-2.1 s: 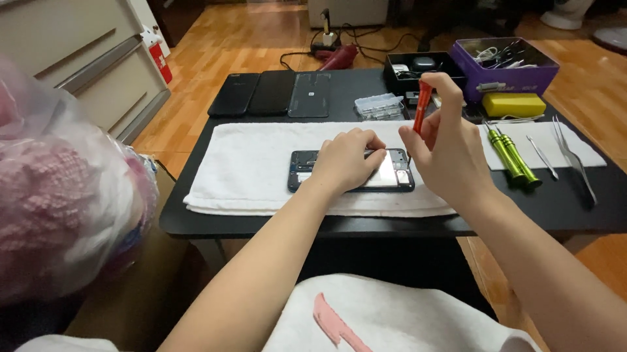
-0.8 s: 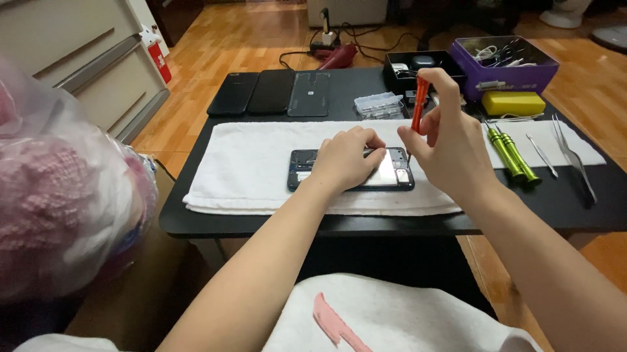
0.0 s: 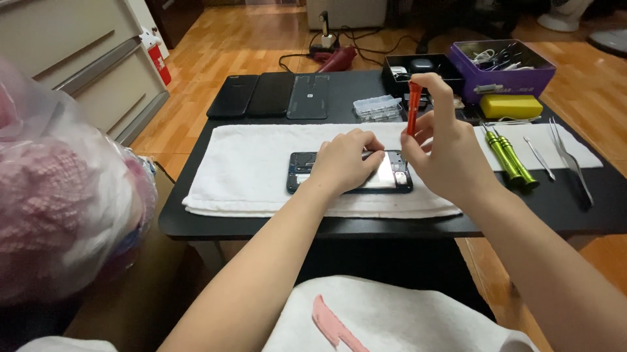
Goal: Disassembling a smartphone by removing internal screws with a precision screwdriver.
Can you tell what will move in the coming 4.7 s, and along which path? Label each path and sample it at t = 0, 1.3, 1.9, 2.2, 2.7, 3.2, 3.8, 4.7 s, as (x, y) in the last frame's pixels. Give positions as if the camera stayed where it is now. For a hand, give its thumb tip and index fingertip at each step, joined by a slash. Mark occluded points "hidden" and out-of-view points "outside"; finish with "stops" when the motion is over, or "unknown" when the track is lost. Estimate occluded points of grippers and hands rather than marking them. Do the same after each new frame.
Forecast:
right hand: (402, 141)/(414, 83) (393, 140)/(413, 84) (402, 138)/(412, 80) (399, 138)/(415, 82) (400, 140)/(414, 82) (404, 140)/(416, 79) (392, 137)/(404, 86) (409, 134)/(427, 75)

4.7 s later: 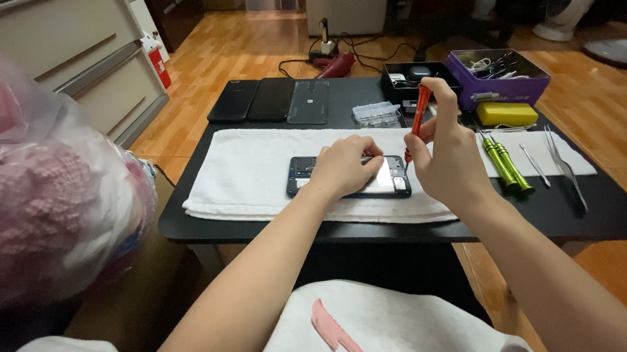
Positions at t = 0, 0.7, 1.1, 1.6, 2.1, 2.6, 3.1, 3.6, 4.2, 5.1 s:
right hand: (408, 140)/(425, 83) (399, 145)/(414, 88) (405, 144)/(422, 84) (393, 145)/(407, 88) (402, 147)/(406, 86) (394, 144)/(408, 88) (405, 144)/(414, 86) (399, 145)/(416, 86) (398, 147)/(410, 85) (402, 149)/(408, 88)

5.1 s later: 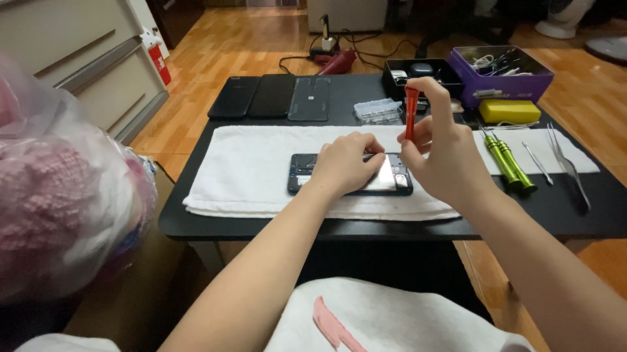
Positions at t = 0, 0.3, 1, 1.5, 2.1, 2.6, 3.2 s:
right hand: (404, 146)/(410, 85) (396, 139)/(416, 84) (405, 144)/(410, 84) (402, 140)/(422, 81) (394, 142)/(412, 84) stops

